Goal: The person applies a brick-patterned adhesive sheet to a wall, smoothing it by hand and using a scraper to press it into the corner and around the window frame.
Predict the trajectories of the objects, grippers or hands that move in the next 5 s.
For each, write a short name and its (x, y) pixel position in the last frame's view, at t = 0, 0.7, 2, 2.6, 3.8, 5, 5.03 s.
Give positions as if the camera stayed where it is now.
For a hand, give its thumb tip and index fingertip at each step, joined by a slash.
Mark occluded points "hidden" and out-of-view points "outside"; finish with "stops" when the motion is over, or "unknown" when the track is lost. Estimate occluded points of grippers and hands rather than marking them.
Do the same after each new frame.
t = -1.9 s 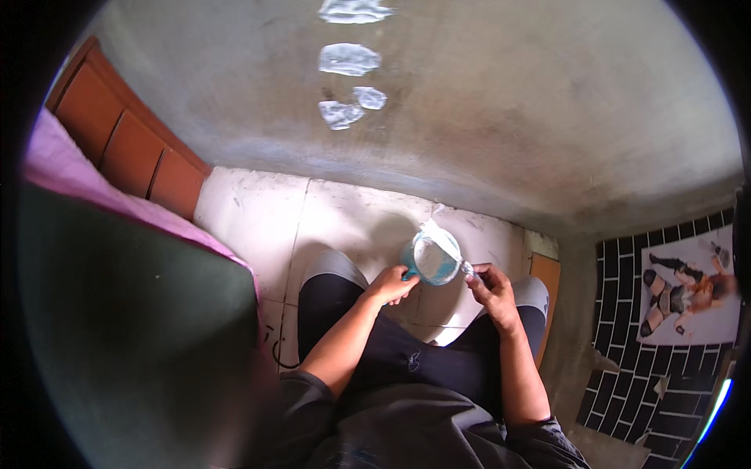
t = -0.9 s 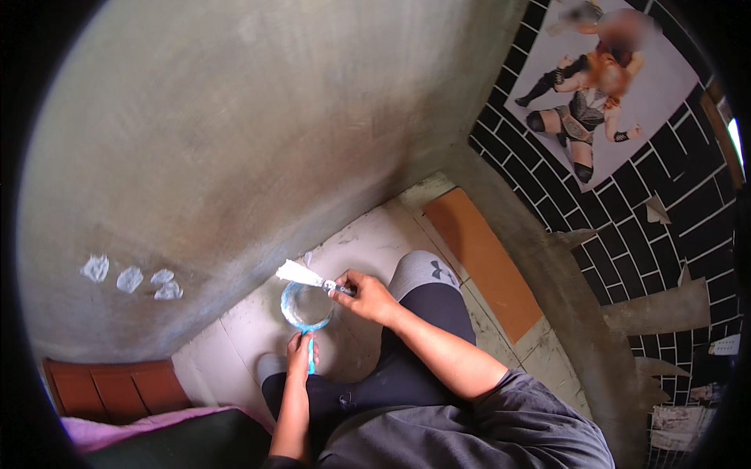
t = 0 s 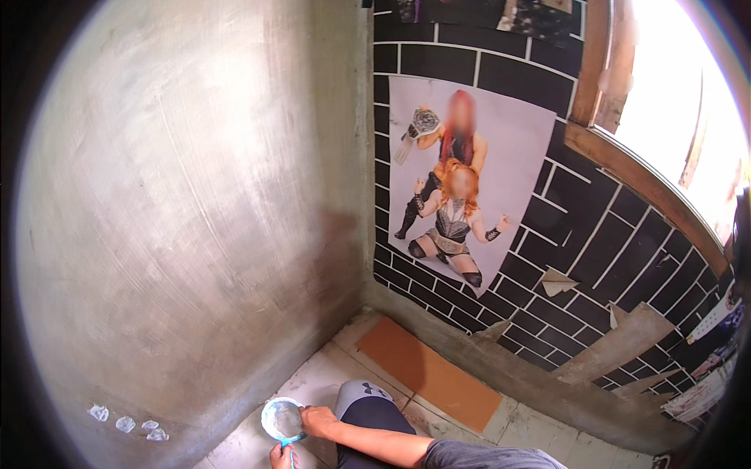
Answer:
blue plastic dipper: (284, 420) (284, 424) (292, 424) (293, 425) (279, 417) (270, 429) (270, 427)
putty knife scraper: (298, 414) (304, 420) (311, 419) (313, 421) (298, 413) (282, 427) (282, 426)
left hand: (289, 437)/(290, 438) (289, 446)/(283, 438) (299, 447)/(302, 448) (299, 446)/(302, 449) (284, 441)/(287, 446) (276, 453)/(273, 455) (276, 454)/(272, 455)
right hand: (303, 423)/(304, 412) (478, 175)/(488, 144) (517, 117)/(519, 115) (518, 120)/(522, 117) (319, 395)/(331, 377) (435, 394)/(450, 366) (434, 396)/(447, 366)

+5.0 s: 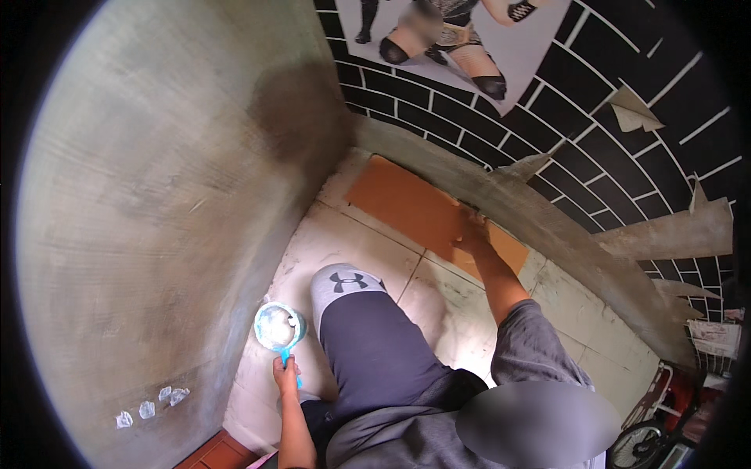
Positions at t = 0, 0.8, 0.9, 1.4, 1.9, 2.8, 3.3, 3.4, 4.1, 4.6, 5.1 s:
blue plastic dipper: (278, 327) (265, 304) (261, 297) (255, 240) (322, 197) (366, 205) (358, 208) (360, 208) (360, 198) (358, 204) (358, 205)
putty knife scraper: (290, 321) (273, 304) (270, 299) (268, 248) (348, 192) (387, 194) stops
orange rectangular board: (434, 218) (442, 243) (446, 248) (449, 254) (477, 261) (478, 269) (490, 286) stops
left hand: (292, 356)/(290, 358) (272, 338)/(271, 340) (267, 333)/(266, 335) (251, 289)/(249, 290) (320, 243)/(317, 243) (384, 236)/(370, 235) (374, 217)/(361, 214) (374, 212)/(362, 208) (380, 198)/(368, 193) (380, 208)/(370, 203) (378, 219)/(369, 213)
right hand: (449, 246)/(461, 208) (463, 275)/(474, 237) (470, 280)/(479, 241) (470, 284)/(480, 245) (486, 290)/(504, 262) (450, 239)/(460, 230) (455, 205)/(460, 200) (471, 143)/(475, 138) unknown

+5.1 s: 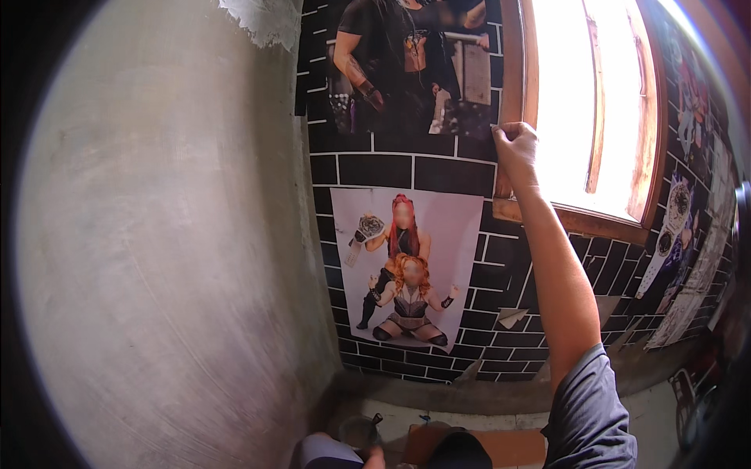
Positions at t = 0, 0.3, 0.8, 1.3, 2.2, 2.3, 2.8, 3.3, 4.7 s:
black brick-patterned wallpaper sheet: (408, 168) (404, 166) (406, 167) (404, 170) (383, 165) (383, 167) (407, 165) (405, 162) (404, 8)
dark poster of wrestler in black: (411, 53) (411, 53) (407, 55) (408, 61) (387, 59) (392, 58) (412, 70) (410, 64) (405, 42)
left hand: (377, 439)/(367, 437) (376, 441)/(366, 439) (371, 443)/(362, 440) (374, 446)/(365, 443) (361, 443)/(357, 442) (361, 443)/(357, 443) (364, 440)/(353, 445) (373, 427)/(365, 429) (497, 74)/(469, 75)
right hand: (495, 127)/(501, 131) (492, 127)/(499, 129) (485, 120)/(489, 123) (486, 133)/(498, 123) (434, 114)/(438, 113) (443, 116)/(449, 112) (473, 134)/(482, 146) (476, 142)/(482, 148) (468, 157)/(472, 148)

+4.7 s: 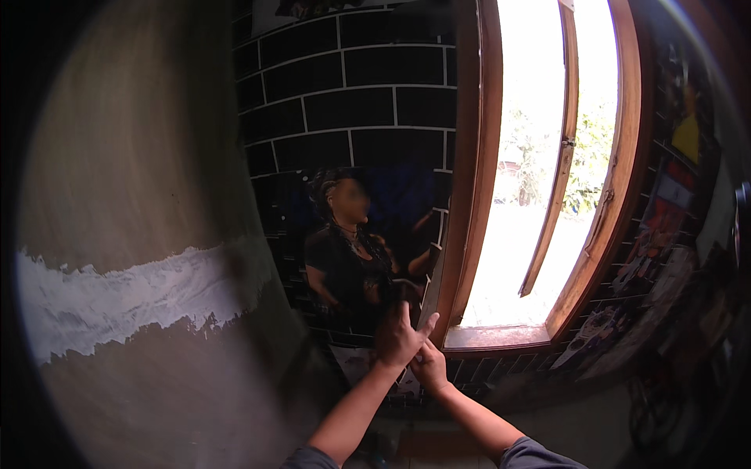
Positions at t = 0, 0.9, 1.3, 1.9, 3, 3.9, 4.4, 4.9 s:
black brick-patterned wallpaper sheet: (358, 135) (349, 135) (348, 126) (350, 126) (325, 84) (319, 77) (355, 104) (347, 118)
dark poster of wrestler in black: (361, 252) (352, 257) (340, 260) (359, 253) (367, 254) stops
left hand: (430, 313)/(410, 310) (412, 309)/(406, 316) (403, 312)/(398, 320) (422, 309)/(410, 320) (436, 36)/(399, 46) (426, 20)/(404, 33) (287, 106)/(280, 113) (267, 182)/(259, 183)
right hand: (408, 353)/(411, 345) (433, 166)/(442, 176) (409, 183)/(423, 190) (451, 87)/(465, 98) (430, 62)/(440, 66) (427, 61)/(430, 62) (460, 62)/(466, 67) (448, 71)/(458, 79)

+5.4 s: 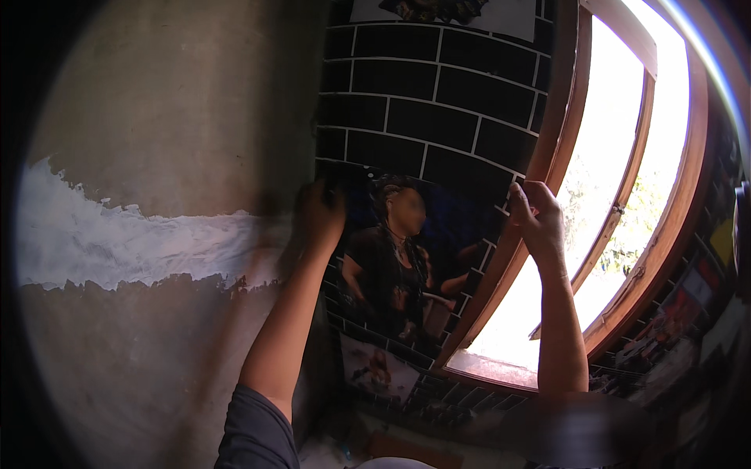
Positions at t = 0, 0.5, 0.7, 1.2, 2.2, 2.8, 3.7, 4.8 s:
left hand: (335, 191)/(327, 182) (339, 331)/(333, 321) (340, 355)/(335, 348) (347, 370)/(345, 364) (463, 303)/(449, 287) (467, 294)/(460, 293) (449, 301)/(442, 295) (452, 185)/(473, 186)
right hand: (512, 186)/(517, 187) (490, 215)/(505, 213) (492, 219)/(504, 219) (470, 225)/(477, 218) (459, 231)/(470, 209) (469, 219)/(473, 220) (472, 208)/(468, 211) (461, 221)/(462, 216)

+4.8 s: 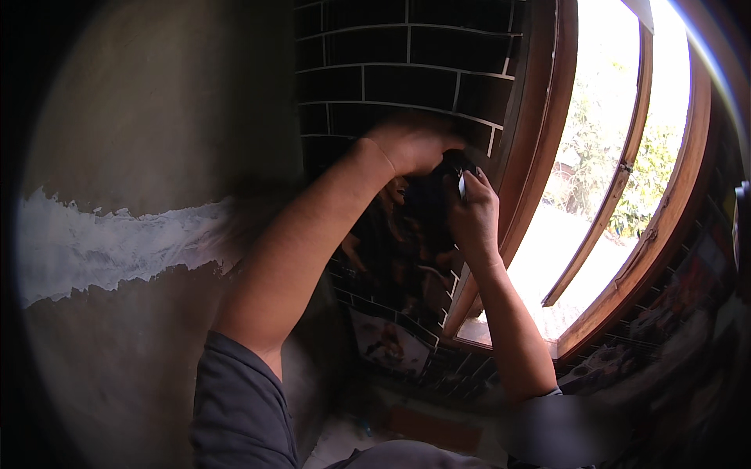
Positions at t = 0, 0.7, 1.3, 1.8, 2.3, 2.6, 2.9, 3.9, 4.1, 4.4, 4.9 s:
black brick-patterned wallpaper sheet: (405, 94) (416, 82) (419, 88) (403, 85) (404, 83) (399, 84) (403, 82) (388, 83) (385, 81) (384, 83) (392, 83)
left hand: (439, 147)/(463, 147) (424, 141)/(441, 140) (418, 145)/(431, 142) (437, 147)/(443, 141) (453, 147)/(439, 142) (449, 150)/(436, 145) (449, 154)/(438, 151) (457, 151)/(448, 145) (458, 154)/(450, 148) (453, 155)/(447, 150) (446, 164)/(445, 155)
right hand: (451, 184)/(453, 178) (443, 192)/(446, 179) (451, 191)/(465, 172) (471, 83)/(475, 88) (469, 82)/(471, 83) (469, 83)/(466, 92) (504, 39)/(518, 73) outside/(491, 5) outside/(488, 4) outside/(495, 6) outside

